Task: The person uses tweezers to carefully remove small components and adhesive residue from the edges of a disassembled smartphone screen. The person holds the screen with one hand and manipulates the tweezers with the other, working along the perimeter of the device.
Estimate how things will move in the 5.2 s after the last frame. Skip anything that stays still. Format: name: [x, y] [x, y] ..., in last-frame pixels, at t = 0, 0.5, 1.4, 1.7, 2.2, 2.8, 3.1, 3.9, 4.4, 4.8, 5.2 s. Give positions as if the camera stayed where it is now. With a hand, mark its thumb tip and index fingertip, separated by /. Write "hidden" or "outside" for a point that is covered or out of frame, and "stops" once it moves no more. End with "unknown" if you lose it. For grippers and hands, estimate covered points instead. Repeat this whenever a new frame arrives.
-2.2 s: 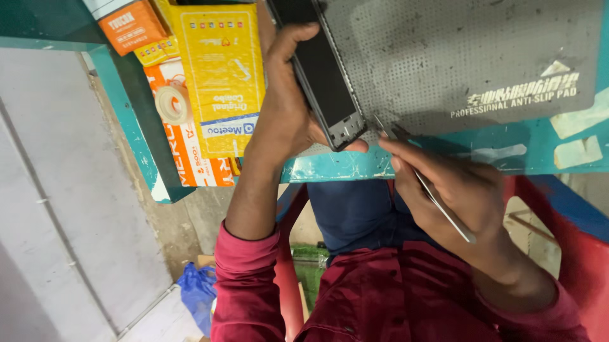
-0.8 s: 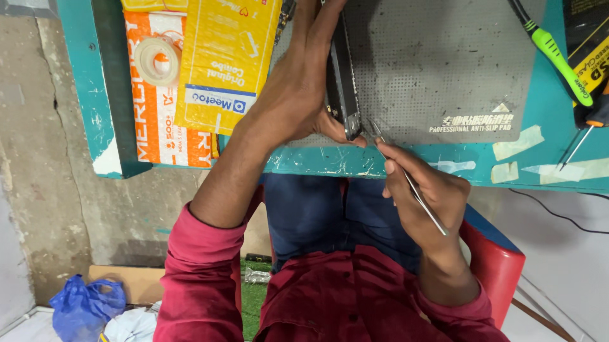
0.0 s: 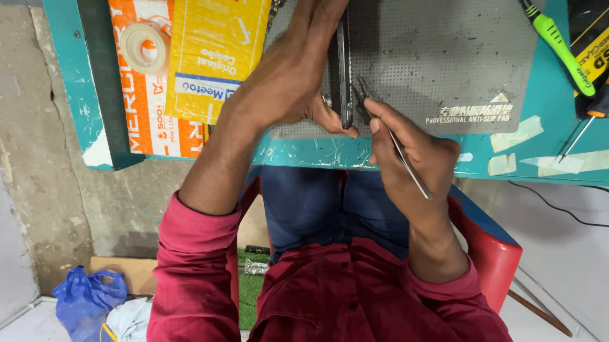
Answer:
disassembled black smartphone: [344, 55] [344, 60] [347, 73] [345, 76] [346, 80] [348, 88] [349, 85] [342, 74] [344, 70] [342, 66] [339, 72]
metal tweezers: [396, 144] [399, 142] [429, 152] [402, 175] [414, 170] [437, 151] [418, 164] [416, 155] [418, 158] [436, 171] [467, 133]
left hand: [348, 135]/outside [347, 140]/outside [337, 132]/[347, 14] [348, 130]/[344, 15] [348, 134]/[349, 27] [352, 136]/[360, 42] [353, 130]/[349, 38] [349, 132]/[338, 34] [343, 126]/[334, 28] [347, 125]/[336, 24] [348, 140]/[336, 29]
right hand: [374, 124]/[374, 101] [376, 125]/[376, 103] [396, 134]/[390, 120] [377, 149]/[376, 127] [386, 149]/[382, 131] [400, 135]/[391, 124] [388, 143]/[384, 124] [383, 131]/[381, 114] [384, 135]/[382, 115] [400, 150]/[393, 137] [441, 125]/[437, 106]

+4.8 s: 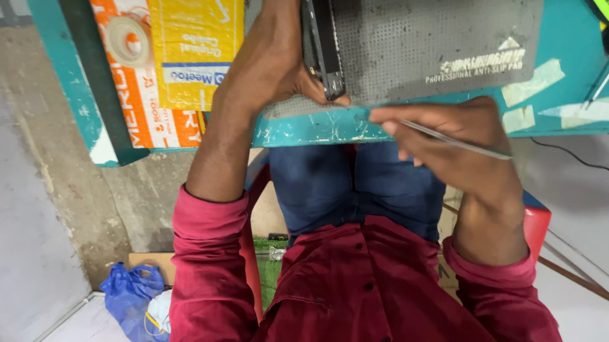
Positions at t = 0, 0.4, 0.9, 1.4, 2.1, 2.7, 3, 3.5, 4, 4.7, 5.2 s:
disassembled black smartphone: [324, 36] [318, 39] [317, 47] [309, 48] [307, 49] [313, 52] [313, 53] [314, 55] [305, 56] [303, 56] [291, 59]
metal tweezers: [433, 133] [463, 88] [425, 89] [431, 75] stops
green and black toothbrush: [599, 8] [599, 8] [599, 8] [498, 36] [405, 63] [404, 74] [426, 104] [400, 63] [409, 110] [509, 18] [507, 6]
left hand: [338, 99]/outside [340, 114]/outside [349, 130]/outside [348, 130]/outside [350, 131]/[251, 2] [352, 112]/[275, 5] [351, 127]/[273, 15] [349, 138]/[278, 25] [349, 150]/[258, 15] [356, 127]/[256, 17] [345, 136]/[246, 22]
right hand: [392, 115]/[384, 102] [433, 82]/[427, 63] [421, 71]/[407, 48] outside [408, 68]/[395, 58] [416, 78]/[407, 75] [451, 101]/[431, 91] [414, 60]/[401, 60] [423, 99]/[412, 100] [504, 49]/[500, 24] [495, 24]/outside

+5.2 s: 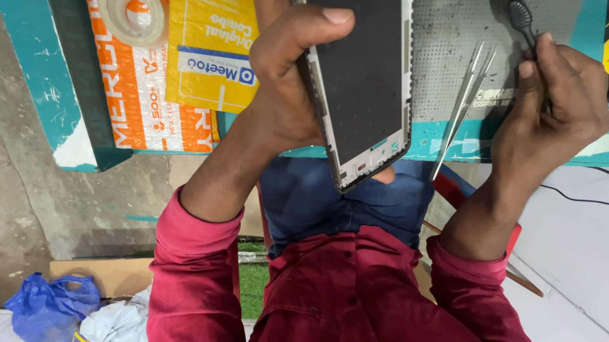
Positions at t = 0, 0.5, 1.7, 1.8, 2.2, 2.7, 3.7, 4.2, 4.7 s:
disassembled black smartphone: [362, 74] [361, 76] [384, 72] [388, 69] [392, 71] [392, 69] [409, 72] [404, 61] [415, 58]
metal tweezers: [462, 108] [462, 108] [457, 121] [456, 124] [527, 153] [526, 90] [487, 79] [494, 74] [493, 68]
green and black toothbrush: [535, 52] [535, 55] [529, 87] stops
left hand: [390, 165]/[336, 21] [385, 167]/[338, 19] [389, 156]/[377, 2] [386, 158]/[388, 10] [378, 158]/[405, 18] [375, 145]/[417, 20] [383, 152]/[439, 8] [381, 143]/outside [387, 142]/outside
right hand: [528, 69]/[539, 44] [532, 69]/[536, 40] [472, 111]/[454, 102] [477, 115]/[463, 108] [528, 104]/[540, 106] [456, 105]/[492, 79] [434, 91]/[493, 74] [444, 84]/[505, 61] [450, 79]/[512, 52]

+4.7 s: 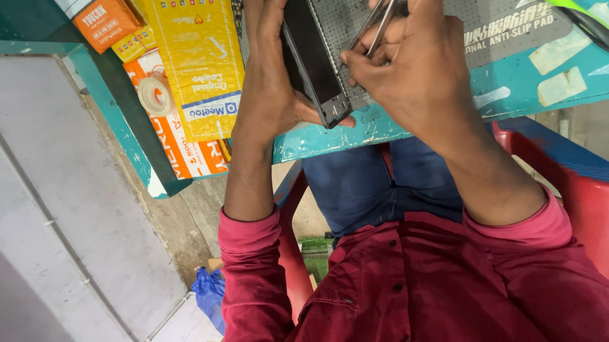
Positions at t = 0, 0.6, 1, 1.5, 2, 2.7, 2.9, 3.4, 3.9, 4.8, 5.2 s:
metal tweezers: [378, 23] [368, 29] [378, 42] [375, 43] [386, 50] [414, 54] [422, 55] [425, 59] [420, 52] [414, 62] [410, 65]
left hand: [347, 121]/outside [345, 118]/[282, 3] [341, 116]/outside [343, 115]/[281, 2] [342, 114]/[281, 3] [348, 120]/[288, 5] [355, 124]/[293, 10] [354, 123]/[297, 9] [354, 127]/[293, 12] [359, 130]/[298, 31] [358, 126]/[296, 34]
right hand: [352, 49]/outside [343, 56]/[365, 54] [349, 70]/[373, 27] [354, 76]/[373, 34] [360, 82]/[380, 47] [388, 73]/[408, 49] [382, 80]/[414, 48] [384, 84]/[418, 58] [383, 78]/[397, 59] [380, 93]/[385, 83] [381, 97]/[381, 86]

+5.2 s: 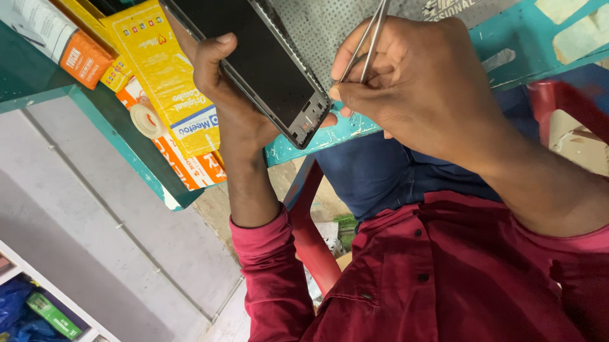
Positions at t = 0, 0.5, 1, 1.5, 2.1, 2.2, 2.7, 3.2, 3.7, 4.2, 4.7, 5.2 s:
disassembled black smartphone: [255, 59] [250, 70] [226, 99] [219, 118] [224, 107] [222, 107] [217, 104] [220, 107] [219, 112] stops
metal tweezers: [369, 38] [368, 50] [361, 33] [371, 20] [289, 11] [283, 9] [283, 8] [287, 0] outside outside outside outside
left hand: [338, 113]/[222, 41] [333, 117]/[210, 68] [334, 130]/[123, 147] [286, 138]/[172, 160] [289, 135]/[142, 125] [289, 134]/[143, 115] [285, 131]/[141, 120] [292, 134]/[144, 126] [290, 133]/[146, 135] [290, 132]/[147, 136] [287, 136]/[144, 138] [294, 132]/[143, 139]
right hand: [341, 85]/[341, 71] [333, 89]/[336, 75] [323, 61]/[328, 49] [314, 49]/[321, 35] [282, 32]/[289, 11] [281, 31]/[296, 16] [278, 21]/[284, 17] [276, 12]/[292, 16] [282, 6]/[300, 7] [282, 9]/[300, 17] [275, 14]/[292, 24] [276, 9]/outside

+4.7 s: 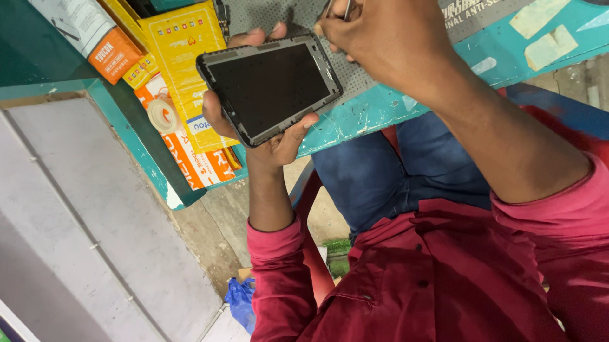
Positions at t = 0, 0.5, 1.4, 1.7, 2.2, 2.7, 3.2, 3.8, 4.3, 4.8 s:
disassembled black smartphone: [271, 87] [278, 81] [282, 79] [272, 95] [242, 128] [242, 134] [242, 131] [238, 133] [242, 131] [243, 133]
metal tweezers: [339, 10] outside outside outside outside outside outside outside outside outside
left hand: [321, 119]/[207, 97] [330, 114]/[219, 88] [333, 103]/[225, 70] [329, 118]/[217, 102] [316, 143]/[196, 148] [317, 148]/[205, 154] [316, 146]/[207, 150] [314, 147]/[199, 152] [319, 143]/[204, 152] [320, 144]/[205, 151]
right hand: [320, 20]/[331, 31] [324, 14]/outside outside outside [341, 6]/outside [341, 25]/outside [339, 27]/outside [344, 11]/outside [347, 16]/outside [344, 18]/outside

